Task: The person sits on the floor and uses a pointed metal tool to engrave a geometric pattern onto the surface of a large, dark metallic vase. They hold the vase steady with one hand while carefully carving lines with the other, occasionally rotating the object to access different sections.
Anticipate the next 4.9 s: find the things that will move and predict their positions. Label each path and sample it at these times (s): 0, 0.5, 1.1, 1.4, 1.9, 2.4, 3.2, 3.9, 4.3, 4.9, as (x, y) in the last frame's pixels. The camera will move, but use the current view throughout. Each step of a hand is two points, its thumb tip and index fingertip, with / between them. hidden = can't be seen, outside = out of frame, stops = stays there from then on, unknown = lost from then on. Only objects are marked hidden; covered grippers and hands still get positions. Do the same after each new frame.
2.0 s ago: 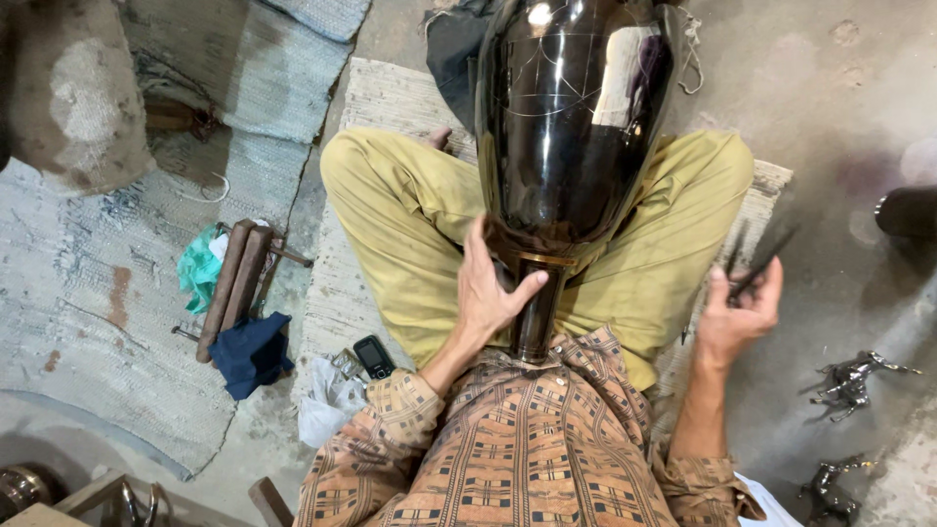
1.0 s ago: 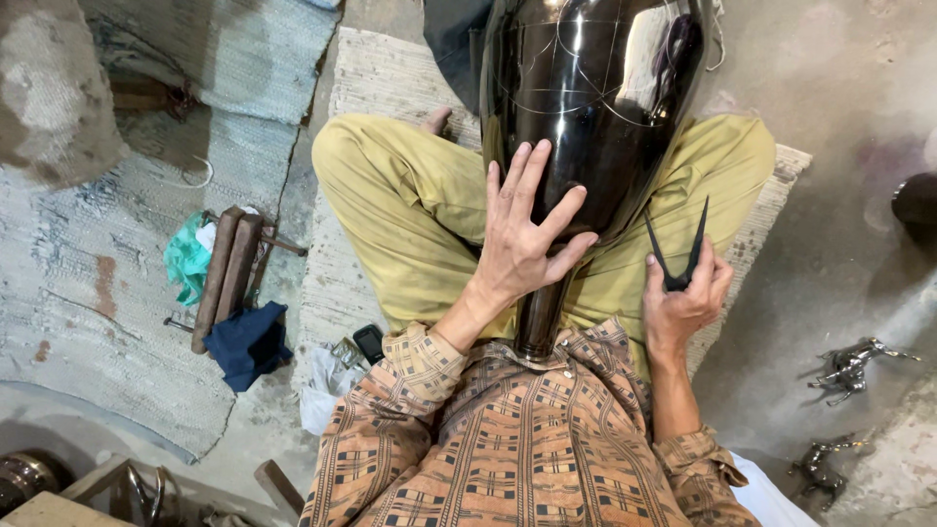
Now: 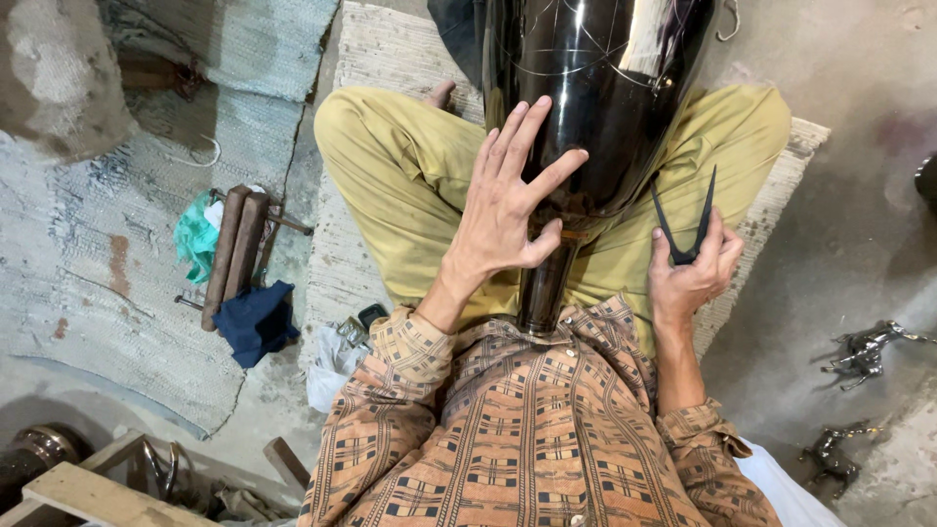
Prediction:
large dark metallic vase: (590, 81) (584, 83) (591, 86) (589, 86) (593, 87) (593, 87) (593, 87) (593, 87) (581, 90) (577, 105)
black metal divider compass: (684, 231) (688, 242) (663, 294) (645, 296) (730, 256) (706, 236) (704, 236) (631, 263) (609, 272) (582, 282)
left hand: (555, 226)/(581, 153) (550, 228)/(579, 156) (536, 236)/(562, 147) (537, 245)/(544, 156) (437, 159)/(405, 112) (426, 131)/(392, 97) (428, 128)/(393, 97) (521, 215)/(465, 143) (555, 261)/(503, 182) (555, 264)/(514, 202)
right hand: (654, 224)/(719, 198) (659, 236)/(718, 209) (643, 289)/(692, 244) (619, 300)/(676, 250) (692, 250)/(771, 228) (676, 221)/(750, 206) (673, 220)/(741, 200) (620, 275)/(652, 233) (594, 290)/(617, 243) (579, 310)/(591, 258)

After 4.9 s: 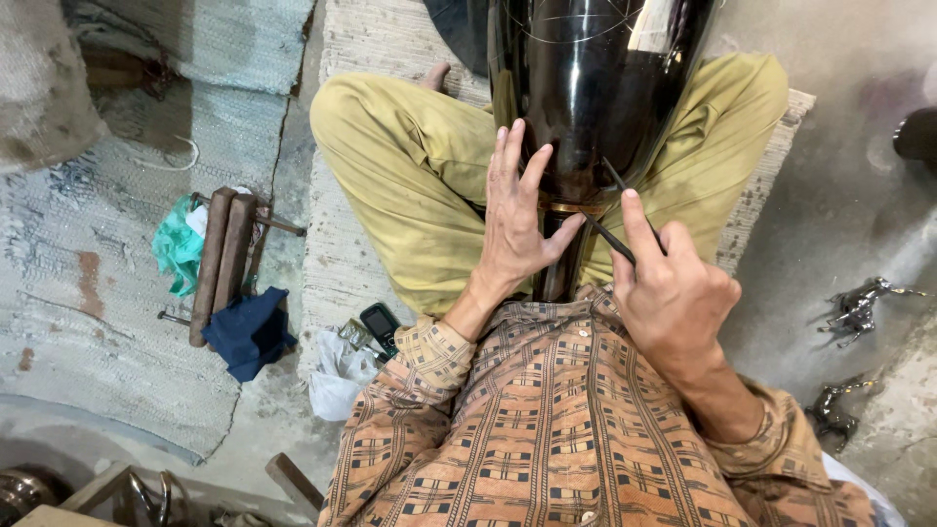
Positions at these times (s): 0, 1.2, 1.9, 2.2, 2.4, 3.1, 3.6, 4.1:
black metal divider compass: (618, 224) (612, 219) (611, 215) (612, 210) (605, 208) (625, 212) (622, 214) (617, 211)
left hand: (580, 217)/(543, 143) (579, 215)/(540, 145) (576, 213)/(542, 143) (575, 211)/(545, 142) (575, 208)/(571, 176) (581, 207)/(561, 164) (581, 210)/(567, 189) (578, 209)/(566, 193)
right hand: (615, 257)/(628, 194) (606, 251)/(618, 185) (606, 247)/(615, 180) (604, 244)/(614, 175) (603, 242)/(610, 175) (621, 248)/(635, 180) (618, 247)/(628, 182) (614, 243)/(622, 178)

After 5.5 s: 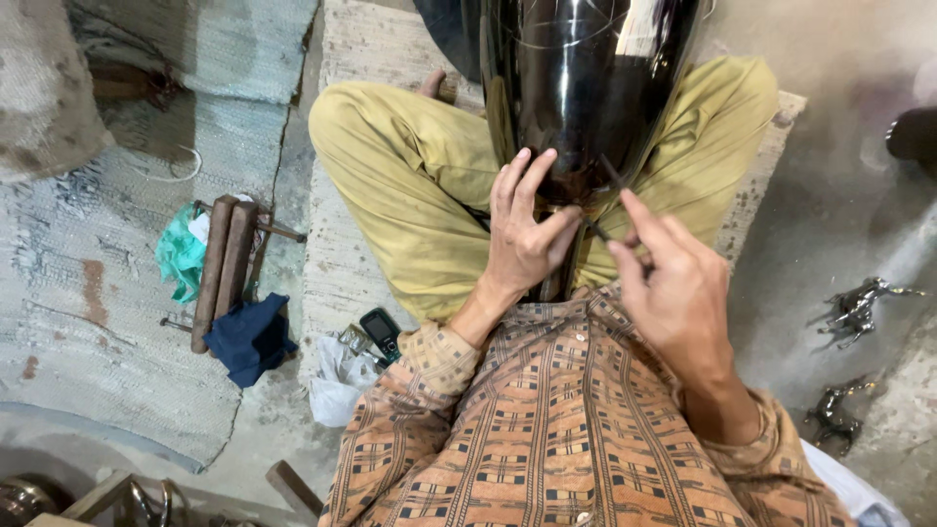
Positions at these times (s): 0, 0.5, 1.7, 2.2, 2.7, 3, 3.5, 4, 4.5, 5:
black metal divider compass: (615, 220) (640, 298) (628, 288) (637, 264) (642, 222) (628, 208) (613, 210) (614, 200) stops
left hand: (579, 222)/(575, 209) (604, 301)/(600, 299) (629, 304)/(646, 264) (628, 282)/(608, 283) (619, 250)/(588, 187) (576, 222)/(547, 145) (571, 211)/(548, 143) (570, 210)/(550, 143) (570, 208)/(547, 141) (572, 204)/(527, 134)
right hand: (616, 243)/(623, 193) (674, 321)/(648, 286) (636, 303)/(611, 294) (680, 285)/(640, 245) (673, 235)/(676, 204) (656, 231)/(658, 203) (641, 237)/(632, 202) (640, 225)/(632, 187) stops

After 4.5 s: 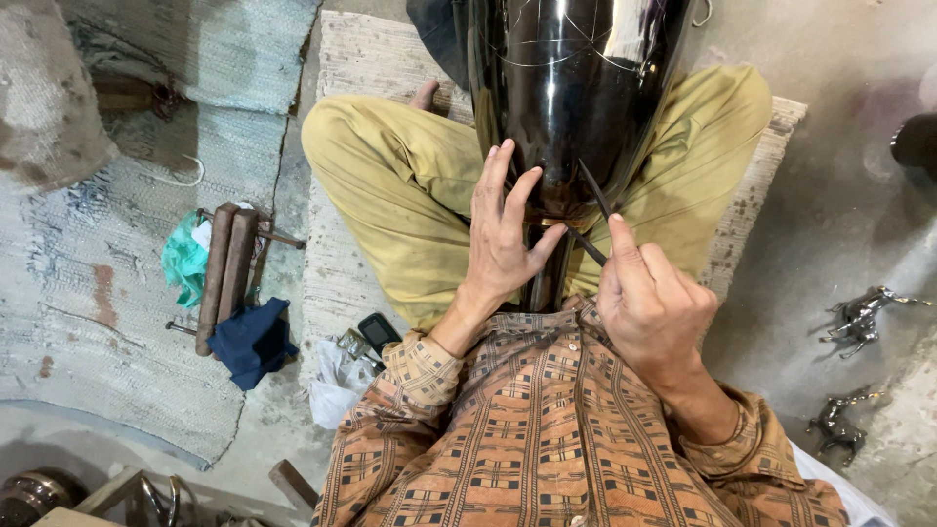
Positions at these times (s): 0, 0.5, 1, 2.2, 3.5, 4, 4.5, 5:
large dark metallic vase: (572, 66) (572, 67) (574, 66) (571, 76) (568, 68) (569, 67) (570, 76) (555, 81)
black metal divider compass: (597, 225) (597, 223) (599, 223) (599, 221) (602, 217) (602, 218) (718, 226) (664, 233)
left hand: (561, 229)/(535, 166) (563, 225)/(514, 160) (565, 223)/(512, 158) (564, 220)/(513, 155) (567, 222)/(540, 150) (567, 226)/(533, 158) (565, 238)/(495, 165) (508, 194)/(450, 136)
right hand: (628, 254)/(615, 214) (629, 250)/(617, 210) (626, 250)/(616, 210) (626, 255)/(619, 206) (631, 245)/(618, 203) (632, 246)/(621, 205) (749, 229)/(749, 205) (681, 234)/(693, 225)

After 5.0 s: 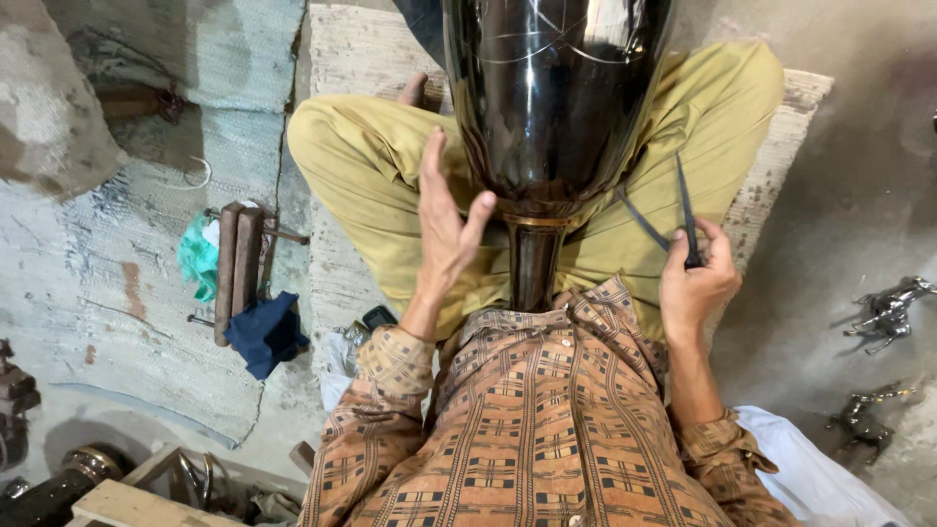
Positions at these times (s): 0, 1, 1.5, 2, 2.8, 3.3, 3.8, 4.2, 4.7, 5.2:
large dark metallic vase: (553, 62) (553, 62) (553, 62) (569, 63) (566, 61) (554, 71) (556, 75) (570, 74) (574, 66) (565, 75)
orange-handled engraving tool: hidden hidden (795, 248) (701, 170) (701, 177) (789, 196) (841, 237) (804, 221) (800, 238) (767, 249)
left hand: (489, 195)/(432, 133) (462, 152)/(437, 127) (456, 208)/(440, 182) (536, 287)/(541, 248) (540, 275)/(552, 241) (538, 264)/(551, 236) (543, 264)/(548, 240) (548, 268)/(551, 237) (544, 261)/(549, 229) (540, 263)/(550, 234)
right hand: (685, 228)/(698, 218) (704, 256)/(721, 252) (787, 228)/(812, 226) (672, 179)/(699, 138) (667, 192)/(690, 154) (756, 193)/(783, 166) (806, 228)/(859, 191) (775, 213)/(813, 181) (775, 231)/(804, 198) (753, 246)/(767, 218)

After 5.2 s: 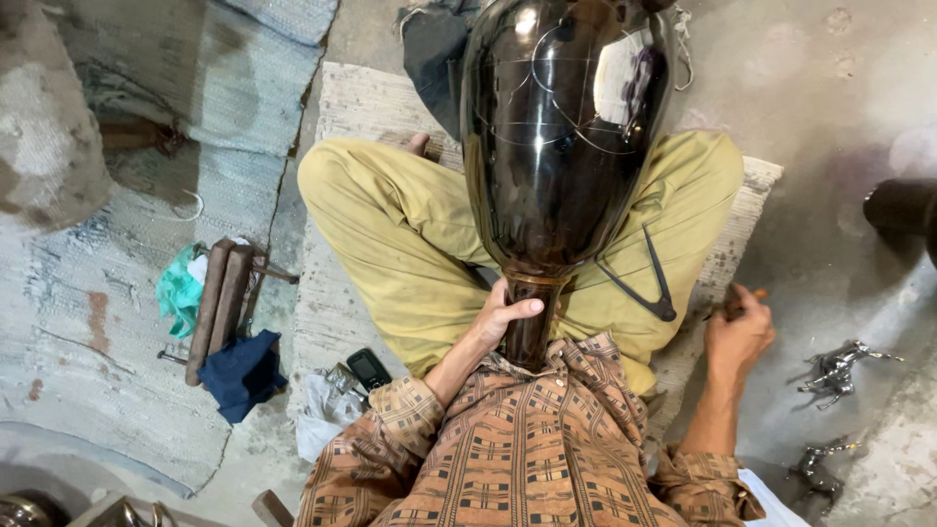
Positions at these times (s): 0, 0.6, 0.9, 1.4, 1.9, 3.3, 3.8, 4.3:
large dark metallic vase: (562, 142) (563, 141) (564, 144) (570, 149) (587, 148) (603, 212) (601, 230) (624, 224)
orange-handled engraving tool: (736, 305) (705, 304) (706, 297) (710, 301) stops
left hand: (540, 306)/(547, 280) (541, 306)/(546, 279) (536, 301)/(538, 273) (445, 107)/(460, 104) (448, 104)/(479, 48) (436, 308)/(456, 140) (457, 304)/(454, 138) (513, 324)/(476, 163)
right hand: (725, 301)/(736, 277) (696, 297)/(703, 287) (694, 298)/(696, 293) (745, 137)/(729, 122) (731, 163)/(692, 121) (740, 318)/(722, 221) (784, 347)/(749, 153) (746, 273)/(755, 108)

